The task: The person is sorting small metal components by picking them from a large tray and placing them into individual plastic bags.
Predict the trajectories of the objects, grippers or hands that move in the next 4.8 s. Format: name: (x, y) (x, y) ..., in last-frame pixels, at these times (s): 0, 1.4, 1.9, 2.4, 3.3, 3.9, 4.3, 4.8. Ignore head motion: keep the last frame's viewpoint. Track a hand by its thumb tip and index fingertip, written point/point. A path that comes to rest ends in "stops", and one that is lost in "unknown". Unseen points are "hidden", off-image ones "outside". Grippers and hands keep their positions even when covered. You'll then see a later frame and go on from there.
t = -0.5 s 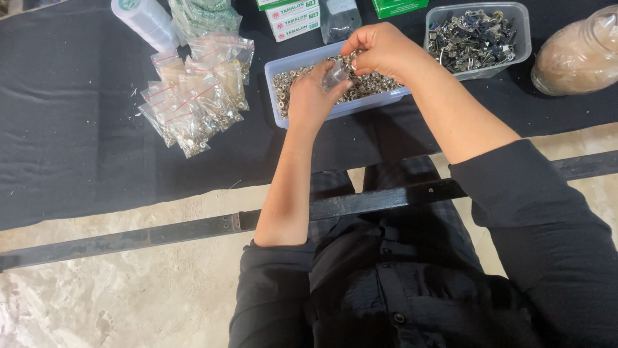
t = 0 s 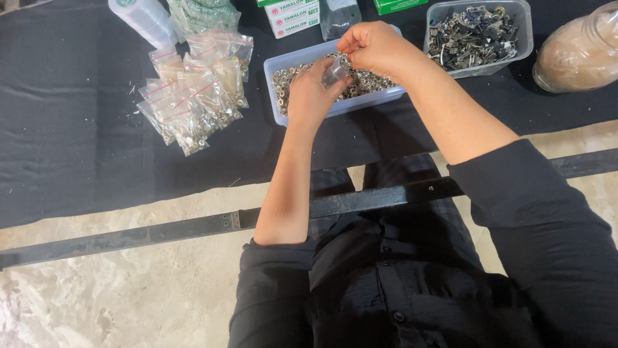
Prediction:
small clear zip bag: (335, 72) (296, 58) (320, 65) (333, 72) stops
handful of silver snap fasteners: hidden hidden (363, 70) (365, 59) (350, 57) hidden hidden hidden
left hand: (350, 80)/(334, 63) (288, 55)/(295, 45) (334, 71)/(321, 51) (348, 83)/(332, 59) stops
right hand: (357, 64)/(339, 51) (360, 90)/(348, 88) (359, 72)/(356, 67) (364, 63)/(358, 51) (354, 68)/(342, 52) (342, 30)/(338, 31) (360, 10)/(333, 18) (376, 22)/(338, 18)

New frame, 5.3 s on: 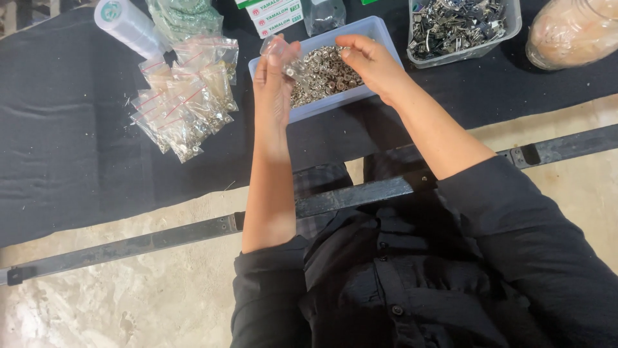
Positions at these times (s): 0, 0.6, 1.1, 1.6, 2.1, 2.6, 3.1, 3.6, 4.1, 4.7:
small clear zip bag: (283, 56) (327, 105) (340, 127) (335, 126) (335, 125) (337, 125) (339, 128) (310, 138) (132, 157) (143, 142)
left hand: (274, 56)/(282, 39) (325, 106)/(342, 94) (353, 141)/(353, 129) (335, 131)/(341, 116) (342, 136)/(341, 119) (334, 130)/(342, 122) (335, 131)/(342, 125) (310, 138)/(315, 136) (124, 157)/(126, 151) (145, 147)/(119, 146)
right hand: (342, 51)/(335, 40) (335, 81)/(341, 88) (346, 108)/(348, 110) (345, 133)/(346, 126) (349, 126)/(349, 129) (348, 131)/(350, 131) (348, 127)/(351, 129) (344, 138)/(343, 133) (342, 143)/(340, 139) (343, 147)/(338, 143)

